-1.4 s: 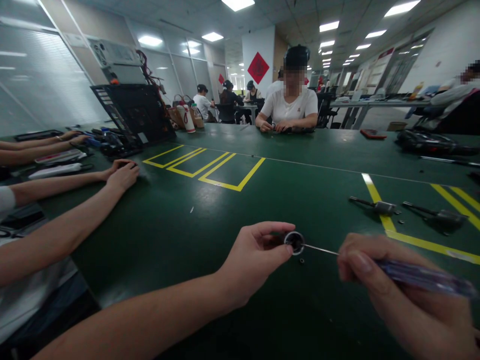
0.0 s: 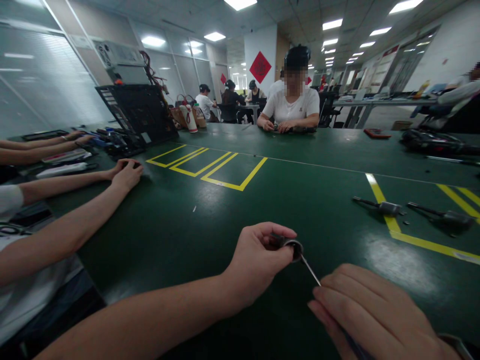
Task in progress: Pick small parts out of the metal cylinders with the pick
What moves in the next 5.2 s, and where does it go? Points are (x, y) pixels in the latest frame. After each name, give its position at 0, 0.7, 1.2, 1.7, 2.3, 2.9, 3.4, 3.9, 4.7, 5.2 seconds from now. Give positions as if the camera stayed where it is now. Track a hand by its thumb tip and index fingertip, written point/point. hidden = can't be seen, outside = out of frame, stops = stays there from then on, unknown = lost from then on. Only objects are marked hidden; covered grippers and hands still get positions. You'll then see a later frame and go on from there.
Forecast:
purple-handled metal pick: (341, 325) (393, 309) (349, 244) (342, 238) (371, 296) (356, 317) (364, 316) (386, 204) (310, 325) (304, 326)
metal cylinder with shaft: (291, 249) (288, 246) (287, 237) (288, 235) (294, 246) (293, 250) (293, 252) (291, 218) (276, 181) (277, 186)
metal cylinder with shaft: (384, 208) (384, 208) (384, 208) (384, 208) (384, 208) (384, 208) (384, 208) (375, 203) (292, 325) (281, 340)
left hand: (302, 252)/(299, 237) (296, 246)/(294, 234) (297, 247)/(294, 226) (294, 241)/(287, 224) (300, 249)/(300, 233) (296, 250)/(303, 238) (295, 248)/(302, 238) (294, 220)/(297, 208) (282, 187)/(282, 178) (282, 196)/(277, 188)
right hand: (322, 296)/(316, 316) (348, 282)/(346, 307) (321, 237)/(331, 263) (335, 222)/(342, 244) (337, 283)/(330, 288) (336, 290)/(322, 299) (339, 298)/(326, 302) (380, 198)/(377, 195) (310, 344)/(292, 327) outside/(287, 349)

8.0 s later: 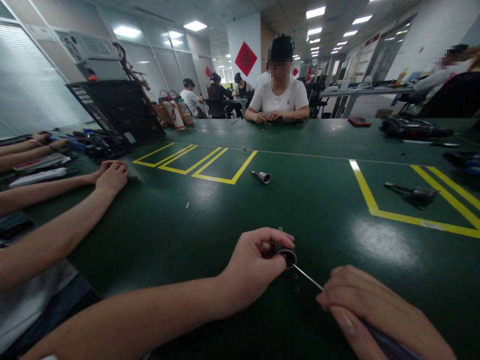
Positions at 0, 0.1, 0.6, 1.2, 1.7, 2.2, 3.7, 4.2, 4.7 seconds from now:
purple-handled metal pick: (360, 322) (354, 321) (356, 285) (351, 267) (370, 317) (388, 300) (388, 307) hidden hidden
metal cylinder with shaft: (287, 256) (287, 257) (281, 248) (283, 250) (305, 278) (305, 280) (291, 250) (290, 259) (283, 252)
left hand: (291, 262)/(294, 250) (292, 263)/(294, 251) (287, 250)/(289, 239) (291, 251)/(291, 240) (311, 280)/(314, 270) (309, 284)/(317, 276) (294, 262)/(298, 235) (296, 262)/(299, 249) (290, 255)/(293, 243)
right hand: (328, 303)/(315, 309) (323, 302)/(310, 311) (334, 265)/(332, 294) (327, 249)/(327, 276) (329, 291)/(336, 323) (347, 282)/(346, 303) (351, 287)/(342, 311) unknown

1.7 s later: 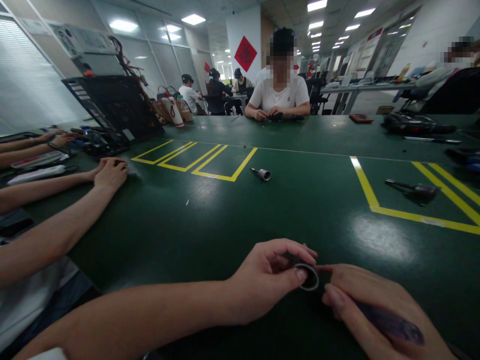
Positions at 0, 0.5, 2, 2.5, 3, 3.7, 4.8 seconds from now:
purple-handled metal pick: (371, 314) (389, 297) (390, 304) hidden hidden (357, 295) (349, 314)
metal cylinder with shaft: (306, 275) (305, 277) (292, 247) (290, 256) (284, 249) (282, 242) (289, 255)
left hand: (311, 277)/(315, 267) (309, 281)/(317, 273) (294, 260)/(299, 233) (297, 260)/(300, 247) (290, 252)/(293, 240) (290, 250)/(290, 229) (293, 258)/(299, 244)
right hand: (330, 288)/(337, 320) (348, 279)/(346, 300) (352, 284)/(343, 308) unknown

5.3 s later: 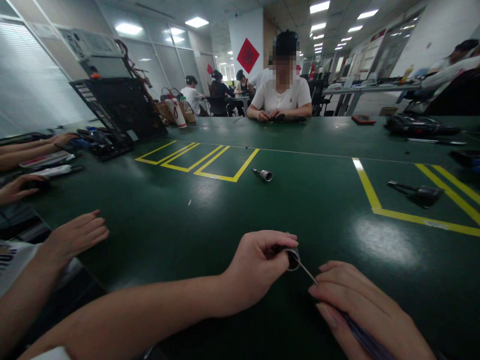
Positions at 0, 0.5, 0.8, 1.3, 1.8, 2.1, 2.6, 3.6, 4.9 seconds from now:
purple-handled metal pick: (343, 313) (345, 317) (345, 317) (341, 320) (346, 309) (340, 309) (335, 298) (358, 185) (331, 210)
metal cylinder with shaft: (265, 175) (265, 175) (265, 175) (265, 175) (265, 175) (265, 175) (265, 175) (314, 188) (298, 197)
metal cylinder with shaft: (289, 257) (291, 256) (291, 256) (290, 255) (257, 196) (245, 168) (255, 178) (254, 173) (254, 173)
left hand: (289, 256)/(302, 246) (293, 259)/(303, 243) (292, 261)/(303, 246) (289, 259)/(300, 246) (263, 199)/(261, 184) (254, 174)/(251, 163) (264, 186)/(261, 164) (313, 202)/(313, 186) (310, 203)/(300, 201)
right hand: (332, 301)/(317, 306) (331, 305)/(317, 312) (332, 303)/(318, 311) (330, 307)/(317, 320) (331, 299)/(311, 297) (328, 302)/(313, 310) (321, 290)/(311, 301) (365, 180)/(368, 183) (334, 202)/(328, 210)

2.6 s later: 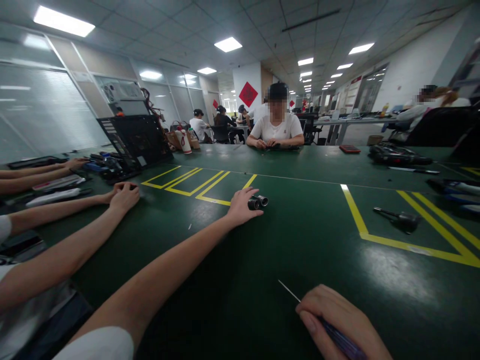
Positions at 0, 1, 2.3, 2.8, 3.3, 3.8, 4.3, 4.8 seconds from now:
purple-handled metal pick: (321, 320) (339, 213) (318, 235) (318, 236) (324, 238) (326, 240) (335, 238) (324, 234)
metal cylinder with shaft: (263, 201) (302, 215) (290, 223) (289, 223) (291, 226) (289, 226) (288, 223) (293, 226)
left hand: (262, 212)/(258, 191) (306, 228)/(304, 212) (302, 228)/(294, 226) (301, 229)/(294, 226) (298, 230)/(297, 228) (289, 226)/(292, 227) (294, 231)/(293, 223) (299, 233)/(298, 229)
right hand: (309, 312)/(300, 325) (346, 208)/(347, 212) (320, 228)/(315, 235) (322, 226)/(318, 233) (321, 228)/(314, 239) (316, 230)/(311, 243) (331, 226)/(326, 239) (316, 226)/(312, 237)

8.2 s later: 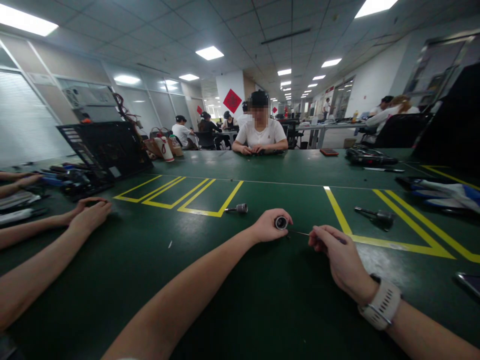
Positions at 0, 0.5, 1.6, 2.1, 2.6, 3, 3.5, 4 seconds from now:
purple-handled metal pick: (319, 237) (326, 236) (308, 234) (310, 237) (311, 241) (308, 237) (309, 237) (315, 234)
metal cylinder with shaft: (281, 222) (280, 221) (282, 228) (284, 231) (284, 230) (282, 228) (283, 230) (283, 226)
right hand: (311, 227)/(311, 238) (321, 225)/(320, 235) (306, 227)/(299, 235) (302, 231)/(299, 243) (301, 235)/(298, 243) (306, 229)/(301, 237) (306, 229)/(301, 237) (317, 226)/(316, 234)

